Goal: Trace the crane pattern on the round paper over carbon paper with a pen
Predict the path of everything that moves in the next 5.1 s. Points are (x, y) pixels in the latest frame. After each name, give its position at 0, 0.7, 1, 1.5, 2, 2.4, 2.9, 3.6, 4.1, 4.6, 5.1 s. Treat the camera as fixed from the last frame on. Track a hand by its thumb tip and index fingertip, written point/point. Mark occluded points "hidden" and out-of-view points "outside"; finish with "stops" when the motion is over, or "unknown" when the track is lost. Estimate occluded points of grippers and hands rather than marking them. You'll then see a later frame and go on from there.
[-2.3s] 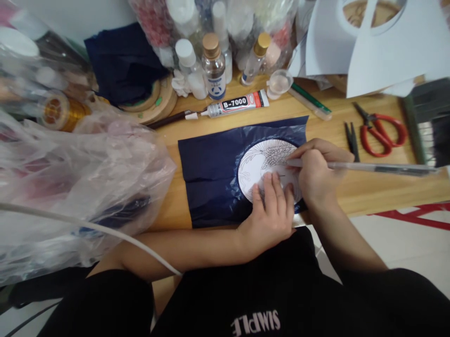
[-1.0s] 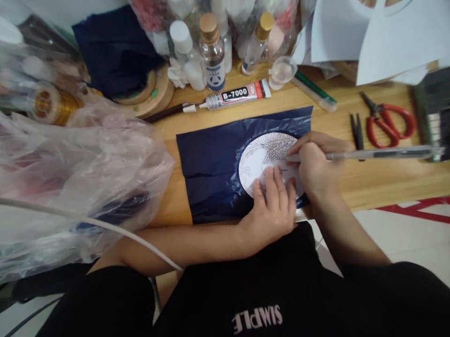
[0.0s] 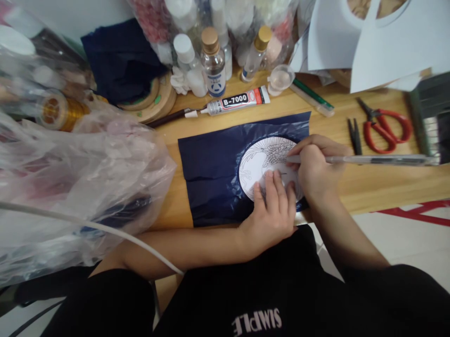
clear plastic pen: (359, 159) (364, 161) (355, 161) (357, 159) (359, 159) (359, 160) (354, 161) (351, 162) (347, 161) (351, 161) (353, 161)
right hand: (303, 151)/(290, 156) (306, 152)/(290, 155) (301, 152)/(287, 155) (302, 151)/(288, 155) (302, 151)/(289, 156) (302, 152)/(288, 155) (298, 151)/(286, 155) (297, 149)/(286, 152) (294, 150)/(284, 153) (296, 149)/(285, 152) (298, 149)/(286, 152)

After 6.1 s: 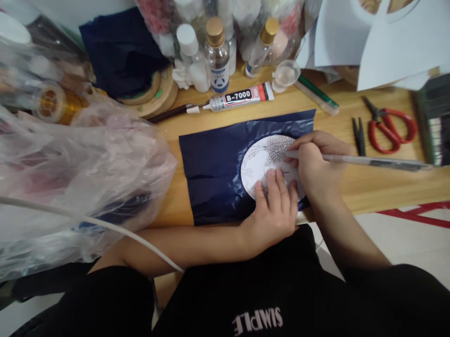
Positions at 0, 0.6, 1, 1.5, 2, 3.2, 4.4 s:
clear plastic pen: (357, 160) (362, 159) (363, 158) (358, 160) (382, 164) (353, 164) (362, 162)
right hand: (303, 148)/(289, 150) (307, 147)/(292, 150) (306, 147)/(292, 152) (301, 149)/(289, 153) (318, 145)/(307, 144) (300, 150)/(290, 153) (307, 149)/(294, 153)

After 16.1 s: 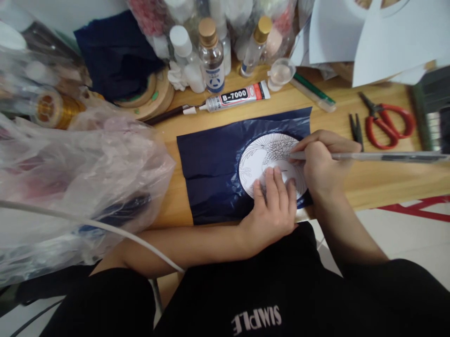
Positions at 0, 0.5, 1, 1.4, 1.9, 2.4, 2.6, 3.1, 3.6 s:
clear plastic pen: (369, 156) (379, 153) (424, 150) (360, 166) (358, 163) (362, 161) stops
right hand: (310, 147)/(293, 151) (316, 144)/(303, 145) (377, 127)/(366, 128) (305, 152)/(294, 156) (299, 152)/(290, 156) (303, 150)/(293, 157) (302, 152)/(293, 158) stops

